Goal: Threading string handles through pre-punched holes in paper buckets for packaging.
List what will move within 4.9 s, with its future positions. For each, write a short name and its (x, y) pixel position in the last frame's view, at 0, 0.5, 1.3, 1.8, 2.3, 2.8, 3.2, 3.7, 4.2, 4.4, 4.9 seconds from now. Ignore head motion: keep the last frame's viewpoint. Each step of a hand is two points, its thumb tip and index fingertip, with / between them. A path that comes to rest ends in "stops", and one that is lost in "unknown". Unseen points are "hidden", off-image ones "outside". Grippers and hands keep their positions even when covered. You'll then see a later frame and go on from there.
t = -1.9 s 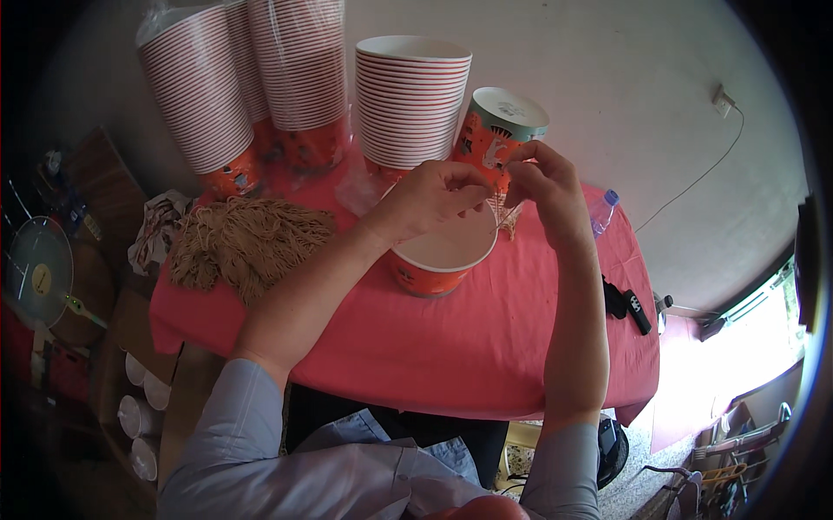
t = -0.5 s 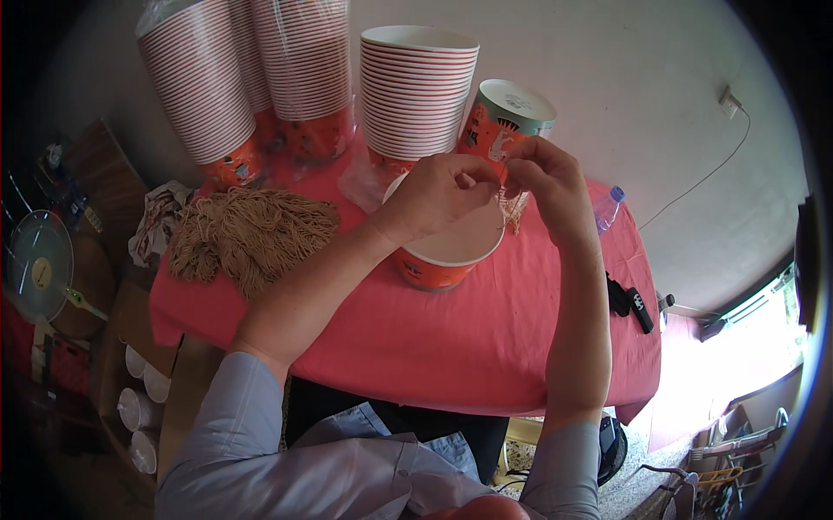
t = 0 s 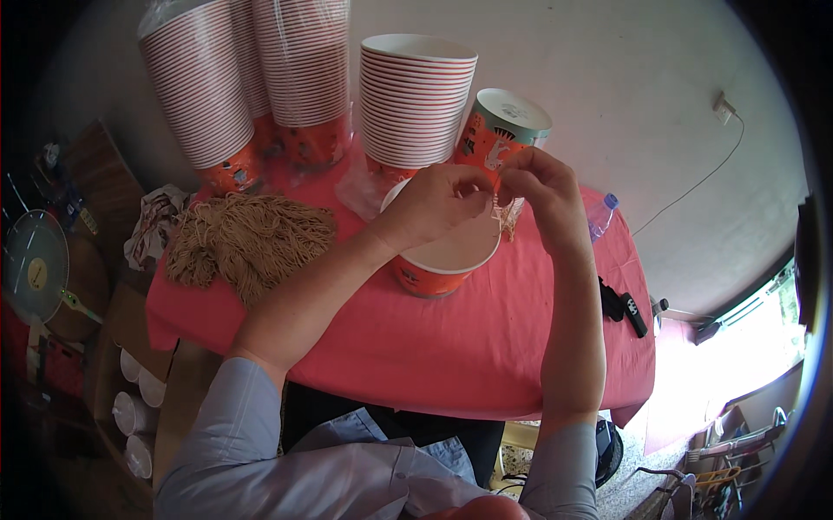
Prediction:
piece of tan string: (496, 201) (490, 217) (501, 181) (526, 185) (517, 191) (564, 172) (586, 192) (572, 188) (582, 199) (585, 198) (579, 194)
left hand: (486, 198)/(489, 196) (480, 192)/(489, 189) (478, 180)/(488, 176) (485, 185)/(485, 185) (533, 168)/(537, 168) (514, 210)/(510, 212) (495, 229)/(489, 227) (491, 222)/(493, 220) (487, 222)/(487, 224) stops
right hand: (510, 173)/(503, 175) (505, 201)/(496, 196) (520, 171)/(513, 177) (557, 147)/(545, 150) (543, 152)/(532, 156) (614, 142)/(601, 138) (687, 167)/(678, 156) (685, 167)/(677, 155) (702, 184)/(700, 162) (703, 185)/(699, 161) (687, 174)/(692, 144)

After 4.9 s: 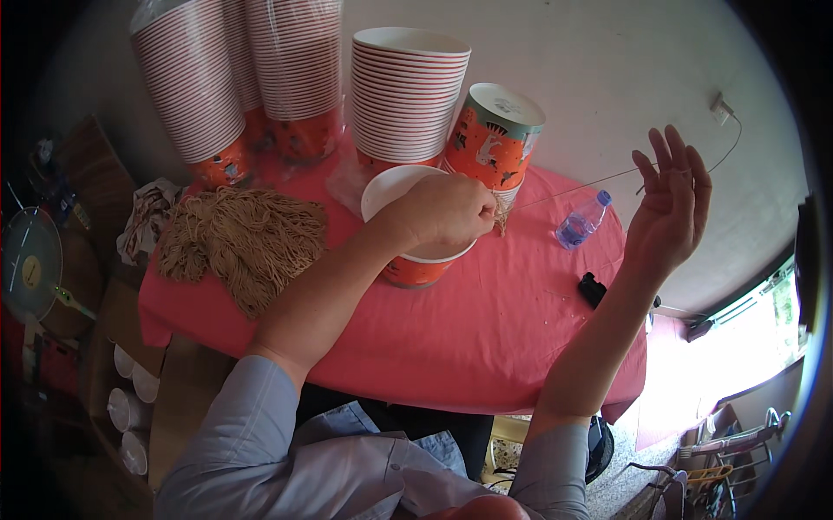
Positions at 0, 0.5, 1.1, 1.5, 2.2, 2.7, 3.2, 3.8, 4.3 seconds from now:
orange paper bucket: (418, 238) (440, 237) stops
piece of tan string: (570, 190) (482, 186) (473, 190) (480, 186) (498, 195) (456, 186) (453, 181) (425, 181) (414, 212)
left hand: (482, 220)/(473, 222) (464, 150)/(458, 149) (464, 162)/(459, 165) (482, 179)/(477, 177) (421, 169)/(413, 171) (450, 196)/(442, 193) (444, 182)/(441, 179) (409, 163)/(398, 168) (390, 203)/(392, 203)
right hand: (681, 173)/(687, 143) (510, 168)/(511, 167) (491, 169)/(497, 169) (488, 165)/(493, 168) (569, 202)/(575, 208) (461, 211)/(458, 154) (466, 196)/(464, 180) (442, 190)/(440, 185) (427, 217)/(423, 213)

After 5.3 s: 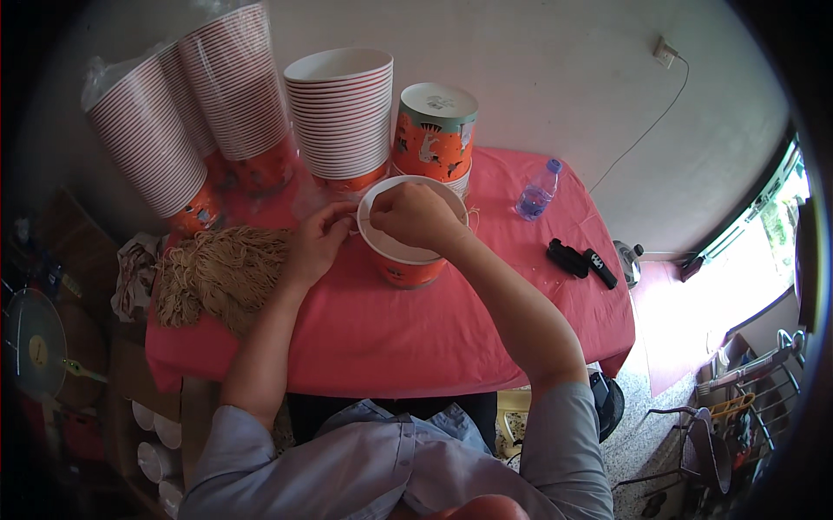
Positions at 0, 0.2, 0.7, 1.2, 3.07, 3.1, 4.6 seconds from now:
piece of tan string: (366, 217) (365, 217) (366, 222) (368, 219) (403, 172) (400, 172) (395, 204)
left hand: (348, 218)/(358, 207) (350, 219)/(360, 206) (359, 225)/(365, 216) (325, 199)/(332, 200) (388, 196)/(389, 207) (387, 192)/(387, 204) (384, 189)/(379, 200)
right hand: (379, 217)/(378, 218) (377, 217)/(377, 218) (375, 220)/(375, 221) (394, 210)/(387, 209) (412, 160)/(416, 154) (415, 159)/(419, 154) (422, 201)/(424, 200)

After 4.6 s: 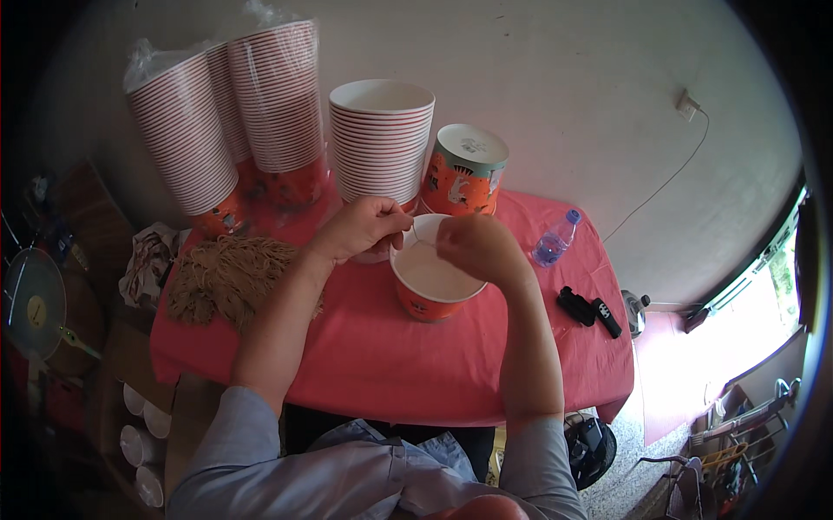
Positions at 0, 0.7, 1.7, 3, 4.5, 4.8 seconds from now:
right hand: (446, 239)/(447, 238) (429, 231)/(428, 229) (434, 227)/(432, 219) (429, 231)/(426, 226) stops

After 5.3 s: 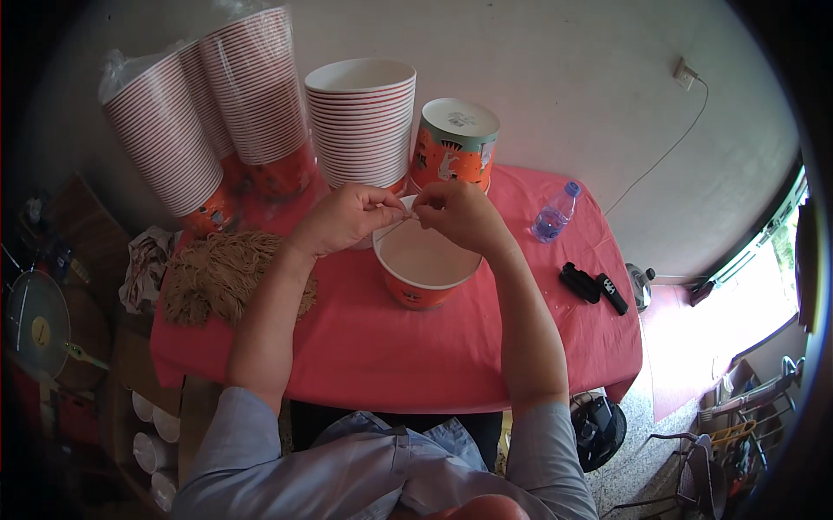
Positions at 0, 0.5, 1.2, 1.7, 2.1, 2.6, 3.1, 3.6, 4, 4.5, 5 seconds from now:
orange paper bucket: (426, 257) (426, 257) (426, 257) (426, 257) (426, 257) (424, 257) (467, 245) (475, 262) (469, 263) (471, 265) (470, 256)
piece of tan string: (409, 216) (406, 211) (417, 218) (413, 216) (424, 208) (425, 212) (460, 236) (449, 257) (433, 266) (447, 246) (468, 244)
left hand: (401, 213)/(406, 215) (396, 218)/(398, 224) (411, 225)/(416, 220) (405, 217)/(405, 216) (381, 221)/(381, 217) (370, 238)/(369, 234) (398, 233)/(403, 220) (426, 256)/(434, 243) (420, 255)/(431, 249) (439, 267)/(440, 260) (443, 267)/(443, 259)
right hand: (424, 210)/(423, 212) (429, 212)/(428, 211) (425, 218)/(417, 209) (426, 219)/(428, 220) (465, 202)/(466, 205) (501, 187)/(503, 194) (496, 174)/(494, 178) (462, 242)/(448, 234) (461, 272)/(452, 270) (461, 228)/(455, 235) (500, 234)/(498, 231)

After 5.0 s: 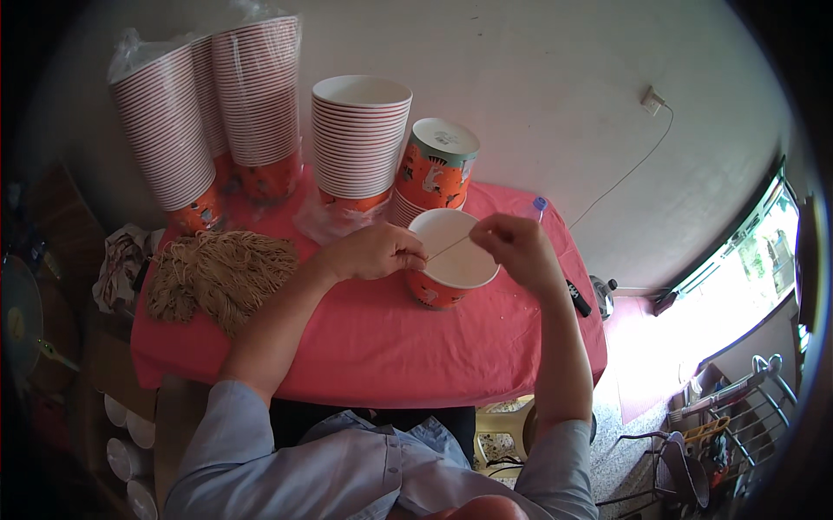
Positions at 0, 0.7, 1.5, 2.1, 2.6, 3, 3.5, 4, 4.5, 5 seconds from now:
orange paper bucket: (448, 260) (442, 274) (447, 139) (442, 156) (436, 158) (405, 158) (402, 138) (407, 174) stops
left hand: (425, 268)/(424, 262) (394, 193)/(397, 191) (352, 157)/(356, 158) (349, 159)/(355, 158) (368, 168)/(370, 167) (358, 161)/(361, 158) (403, 187)/(401, 180) (275, 260)/(273, 258) (245, 259)/(243, 259) (245, 265)/(242, 263)
right hand: (478, 239)/(476, 237) (515, 246)/(510, 249) (480, 159)/(486, 169) (467, 170)/(476, 179) (475, 168)/(475, 176) (435, 141)/(439, 119) (431, 145)/(437, 127) (428, 140)/(445, 131) (379, 105)/(377, 97) (390, 87)/(389, 81)

